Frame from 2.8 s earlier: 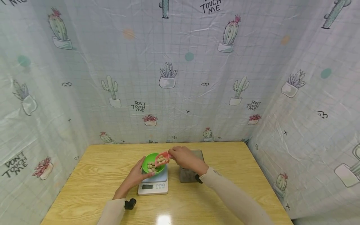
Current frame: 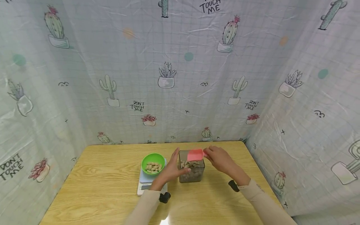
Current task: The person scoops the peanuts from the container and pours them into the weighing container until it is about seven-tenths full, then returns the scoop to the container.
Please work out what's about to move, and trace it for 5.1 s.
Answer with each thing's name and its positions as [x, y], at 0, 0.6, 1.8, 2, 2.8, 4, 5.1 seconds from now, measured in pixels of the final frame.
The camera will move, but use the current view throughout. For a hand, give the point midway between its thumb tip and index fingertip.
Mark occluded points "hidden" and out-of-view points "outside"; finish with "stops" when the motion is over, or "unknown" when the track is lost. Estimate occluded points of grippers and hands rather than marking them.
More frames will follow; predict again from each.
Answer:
red plastic scoop: [196, 155] [195, 158] [188, 163] [188, 164] [188, 165] [188, 163] [189, 158]
right hand: [203, 156] [200, 156] [193, 161] [193, 163] [191, 164] [192, 162] [196, 158]

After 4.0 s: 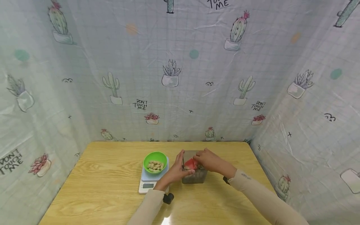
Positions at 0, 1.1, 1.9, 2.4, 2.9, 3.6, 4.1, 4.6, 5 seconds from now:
red plastic scoop: [191, 164] [193, 160] [198, 152] [192, 148] [177, 145] [167, 152] [164, 157] [164, 157] [166, 154]
left hand: [188, 160] [187, 159] [179, 154] [162, 153] [151, 158] [150, 163] stops
right hand: [196, 163] [199, 160] [205, 153] [199, 150] [184, 146] [173, 152] [169, 156] [169, 154] [172, 150]

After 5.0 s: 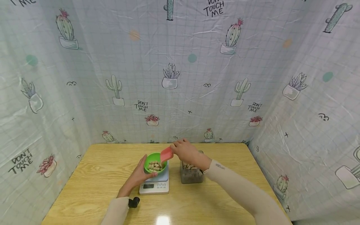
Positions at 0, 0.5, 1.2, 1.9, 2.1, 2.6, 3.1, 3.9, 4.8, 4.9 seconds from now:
red plastic scoop: [166, 154] [173, 152] [192, 151] [198, 157] [197, 158] [197, 159] [196, 160] [191, 163] stops
left hand: [150, 164] [149, 160] [166, 154] [188, 161] [187, 160] unknown
right hand: [172, 151] [181, 151] [200, 152] [205, 156] [205, 155] [201, 155] [200, 156] [195, 162] [198, 162] [198, 162]

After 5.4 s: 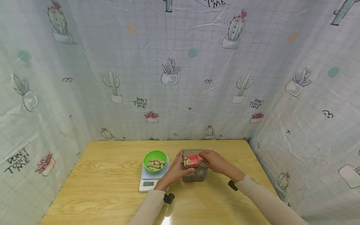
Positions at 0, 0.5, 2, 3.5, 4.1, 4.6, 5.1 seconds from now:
red plastic scoop: [192, 161] [196, 158] [194, 145] [164, 154] [164, 154] [167, 150] [176, 147]
left hand: [188, 159] [187, 159] [165, 151] [151, 162] unknown
right hand: [198, 160] [202, 158] [202, 146] [170, 154] [169, 151] [172, 147] [182, 147]

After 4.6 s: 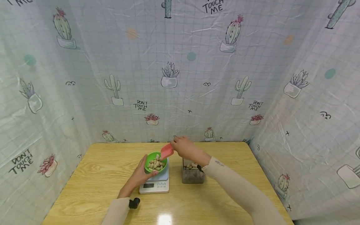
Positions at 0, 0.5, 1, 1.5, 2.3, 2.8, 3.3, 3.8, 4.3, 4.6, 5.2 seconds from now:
red plastic scoop: [167, 151] [176, 148] [188, 150] [197, 152] [199, 162] [192, 164] [191, 165] [190, 166] [193, 160] [194, 158] [199, 156]
left hand: [150, 163] [149, 158] [158, 154] [181, 156] [188, 160] stops
right hand: [171, 148] [181, 148] [195, 151] [204, 153] [201, 158] [195, 163] [195, 165] [194, 165] [198, 159] [201, 158] [206, 157]

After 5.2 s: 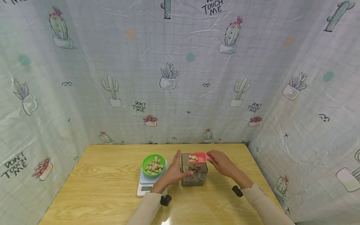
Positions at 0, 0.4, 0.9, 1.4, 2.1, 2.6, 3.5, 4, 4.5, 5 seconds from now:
red plastic scoop: [198, 158] [198, 153] [192, 150] [179, 147] [165, 154] [162, 158] [166, 155] [175, 151] [189, 153] [197, 159]
left hand: [185, 161] [181, 156] [172, 151] [157, 154] [148, 163] [148, 167] [148, 166] [146, 160] [151, 153] [155, 152]
right hand: [205, 158] [205, 154] [199, 151] [186, 149] [171, 154] [166, 156] [171, 152] [181, 151] [196, 153] [203, 160]

